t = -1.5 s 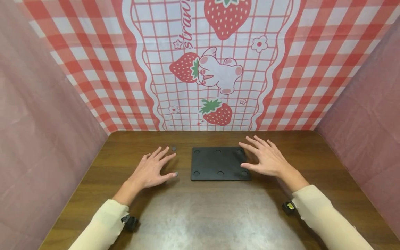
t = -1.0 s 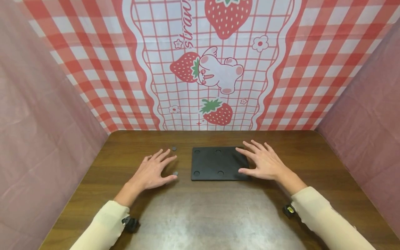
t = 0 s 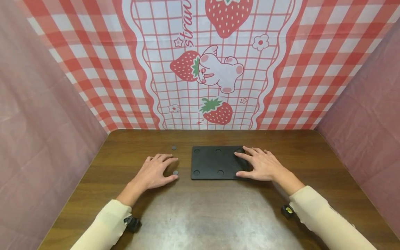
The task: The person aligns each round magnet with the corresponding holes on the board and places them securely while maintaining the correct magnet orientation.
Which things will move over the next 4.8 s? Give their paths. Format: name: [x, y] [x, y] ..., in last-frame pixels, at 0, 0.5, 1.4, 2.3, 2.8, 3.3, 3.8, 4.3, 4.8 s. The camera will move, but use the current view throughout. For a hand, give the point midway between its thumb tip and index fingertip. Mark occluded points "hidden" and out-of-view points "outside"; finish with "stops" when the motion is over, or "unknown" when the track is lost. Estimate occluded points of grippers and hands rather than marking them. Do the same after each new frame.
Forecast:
left hand: [182, 167] [182, 167] [182, 168] [181, 171] [180, 171] [180, 172] [179, 173] [176, 174] [176, 174]

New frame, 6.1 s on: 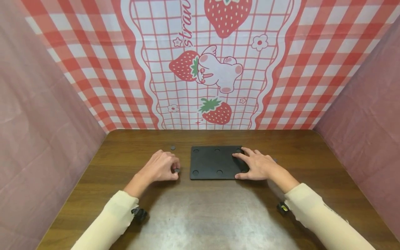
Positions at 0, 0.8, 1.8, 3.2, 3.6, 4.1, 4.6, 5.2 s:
small round gray magnet: [177, 170] [182, 169] [194, 167] [204, 168] [207, 169] [210, 170] [213, 170] [218, 171]
left hand: [180, 171] [186, 170] [198, 168] [207, 169] [210, 169] [213, 170] [217, 171] [222, 171]

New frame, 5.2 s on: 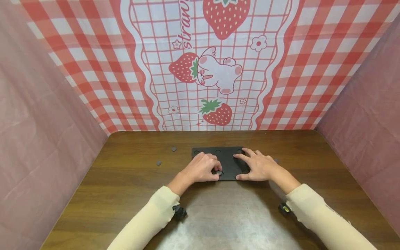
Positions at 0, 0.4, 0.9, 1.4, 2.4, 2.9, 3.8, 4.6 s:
left hand: [223, 172] [224, 173] [226, 173] [225, 173] [224, 171] [221, 167] [213, 163] [205, 160]

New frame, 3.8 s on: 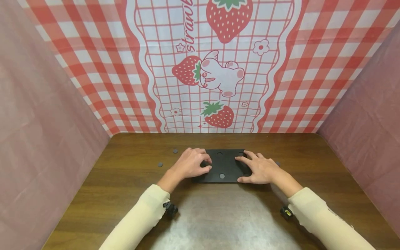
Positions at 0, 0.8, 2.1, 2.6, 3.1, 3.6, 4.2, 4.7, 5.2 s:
left hand: [215, 165] [207, 162] [193, 159] [190, 156] [187, 153] [185, 150] [183, 150] stops

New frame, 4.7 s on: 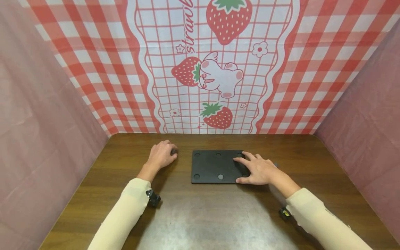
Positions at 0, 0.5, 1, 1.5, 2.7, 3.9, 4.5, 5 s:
small round gray magnet: [174, 151] [174, 151] [174, 151] [174, 151] [174, 152] [177, 150] [180, 150] [183, 150]

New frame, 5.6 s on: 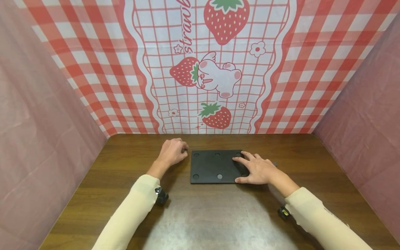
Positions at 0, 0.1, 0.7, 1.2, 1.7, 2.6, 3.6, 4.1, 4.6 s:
small round gray magnet: [185, 150] [186, 150] [189, 151] [192, 151] [194, 154] stops
left hand: [190, 150] [190, 150] [195, 150] [197, 151] [200, 152] stops

